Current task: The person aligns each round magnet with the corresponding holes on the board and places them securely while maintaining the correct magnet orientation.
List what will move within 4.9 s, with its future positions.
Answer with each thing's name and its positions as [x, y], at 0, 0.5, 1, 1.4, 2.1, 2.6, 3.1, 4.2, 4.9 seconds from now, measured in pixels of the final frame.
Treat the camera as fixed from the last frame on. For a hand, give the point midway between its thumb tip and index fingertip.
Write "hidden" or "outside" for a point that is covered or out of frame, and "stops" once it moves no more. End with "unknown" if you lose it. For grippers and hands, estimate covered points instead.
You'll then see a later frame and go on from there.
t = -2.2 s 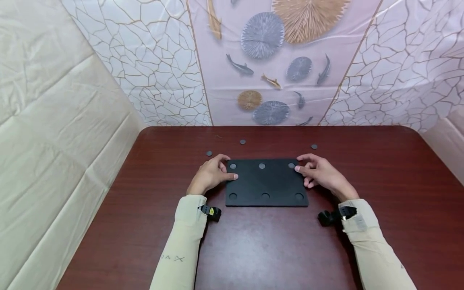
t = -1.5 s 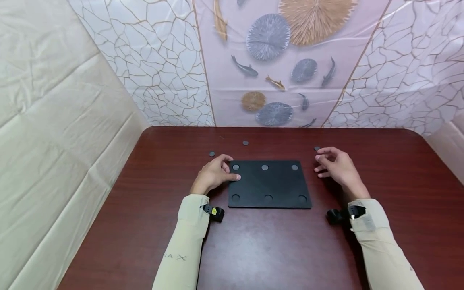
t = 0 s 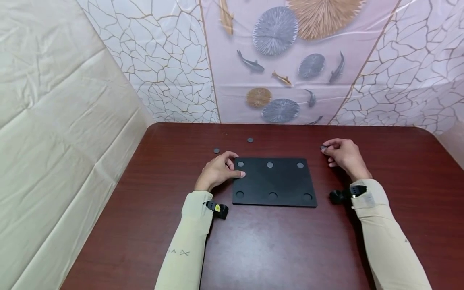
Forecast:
round gray magnet: [323, 147] [322, 148] [325, 150] [325, 150] [326, 155] [324, 152] [323, 151] [309, 156] [299, 162]
right hand: [325, 148] [325, 148] [328, 148] [329, 151] [328, 156] [325, 154] [326, 153] [312, 159] [303, 165]

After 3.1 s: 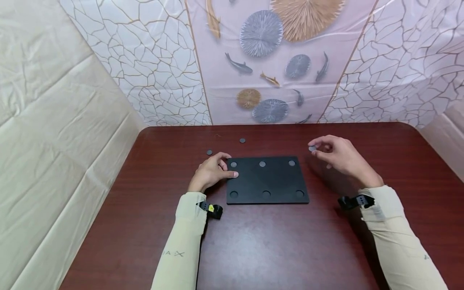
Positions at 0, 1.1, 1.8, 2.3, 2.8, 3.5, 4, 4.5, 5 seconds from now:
round gray magnet: [312, 148] [298, 154] [288, 160] [281, 166] [275, 174] [268, 187] [266, 191] stops
right hand: [314, 150] [301, 156] [293, 162] [285, 167] [279, 175] [272, 187] [271, 192] stops

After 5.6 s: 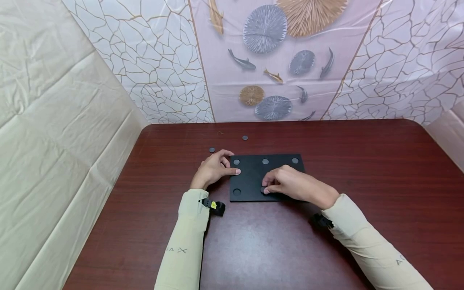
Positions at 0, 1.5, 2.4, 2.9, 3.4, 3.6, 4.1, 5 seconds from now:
round gray magnet: [263, 189] [241, 190] [237, 192] stops
right hand: [267, 190] [246, 190] [243, 193] [245, 186] [265, 168] [273, 161] [289, 152] [303, 153]

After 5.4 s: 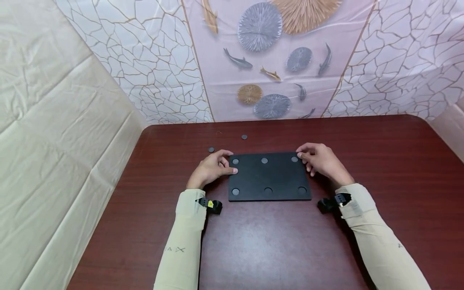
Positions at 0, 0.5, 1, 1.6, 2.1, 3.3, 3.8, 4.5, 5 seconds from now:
left hand: [240, 162] [235, 154] [220, 144] [227, 136] [226, 135] [216, 150] stops

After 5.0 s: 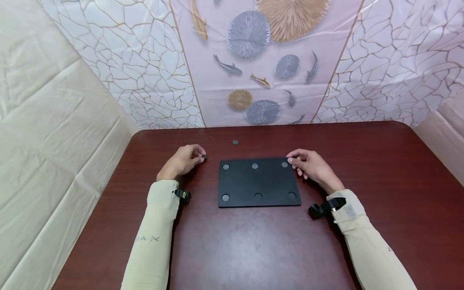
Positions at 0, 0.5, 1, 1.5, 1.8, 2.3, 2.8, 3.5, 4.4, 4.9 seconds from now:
round gray magnet: [204, 157] [212, 157] [217, 160] [221, 161] [225, 163] [231, 169] [236, 174] [246, 180] [257, 194] [258, 195]
left hand: [208, 157] [217, 158] [222, 162] [226, 163] [230, 165] [236, 171] [241, 175] [249, 180] [261, 193] [262, 195]

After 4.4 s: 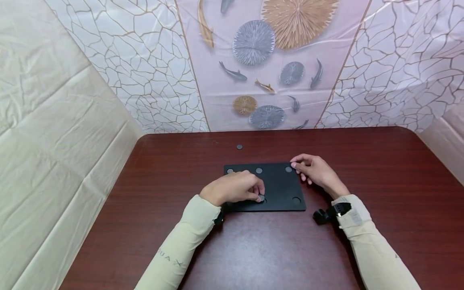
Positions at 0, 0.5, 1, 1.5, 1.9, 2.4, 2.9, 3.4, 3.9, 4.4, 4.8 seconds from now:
left hand: [265, 197] [266, 199] [267, 200] [264, 193] [259, 177] [249, 153] [244, 143] [244, 146] stops

